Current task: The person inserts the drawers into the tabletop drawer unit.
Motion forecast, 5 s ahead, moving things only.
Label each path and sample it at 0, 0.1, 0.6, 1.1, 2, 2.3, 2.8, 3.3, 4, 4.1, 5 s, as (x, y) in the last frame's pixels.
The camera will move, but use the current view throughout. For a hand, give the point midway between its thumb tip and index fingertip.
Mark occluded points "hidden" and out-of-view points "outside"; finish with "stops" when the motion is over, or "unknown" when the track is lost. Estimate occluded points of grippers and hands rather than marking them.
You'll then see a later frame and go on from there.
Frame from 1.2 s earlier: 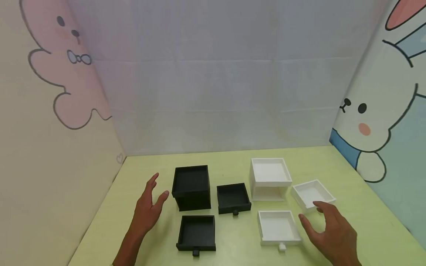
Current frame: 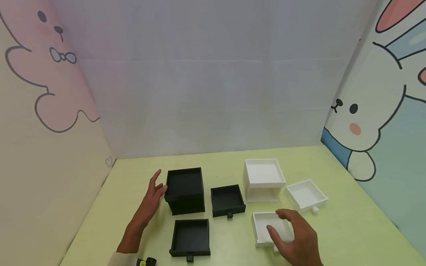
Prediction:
black drawer: (191, 238) (191, 238) (191, 238) (191, 238) (191, 238) (191, 238) (191, 237) (191, 234) (191, 231) stops
right hand: (272, 220) (268, 222) (248, 233) (234, 245) outside (194, 264) (193, 262) unknown

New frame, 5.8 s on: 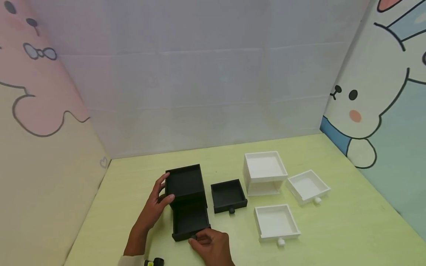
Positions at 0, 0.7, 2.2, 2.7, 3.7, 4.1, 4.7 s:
right hand: (189, 239) (189, 236) (190, 232) (190, 231) (189, 229) stops

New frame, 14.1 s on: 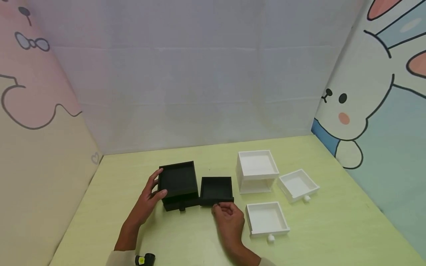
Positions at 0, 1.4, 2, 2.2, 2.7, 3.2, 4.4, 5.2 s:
black drawer: (216, 191) (216, 204) (215, 205) (216, 206) (215, 207) (214, 206) stops
right hand: (214, 206) (214, 221) (214, 223) (214, 224) (213, 226) stops

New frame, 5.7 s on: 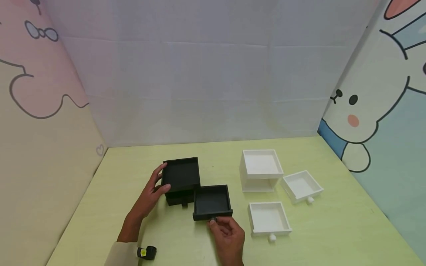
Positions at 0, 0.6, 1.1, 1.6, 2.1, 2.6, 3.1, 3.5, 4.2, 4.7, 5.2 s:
black drawer: (212, 202) (211, 202) (208, 204) (203, 205) (199, 206) (192, 210) (188, 212) (185, 213) (185, 208) stops
right hand: (211, 220) (210, 221) (207, 222) (204, 223) (198, 225) (193, 228) (189, 231) (186, 231) (185, 226) stops

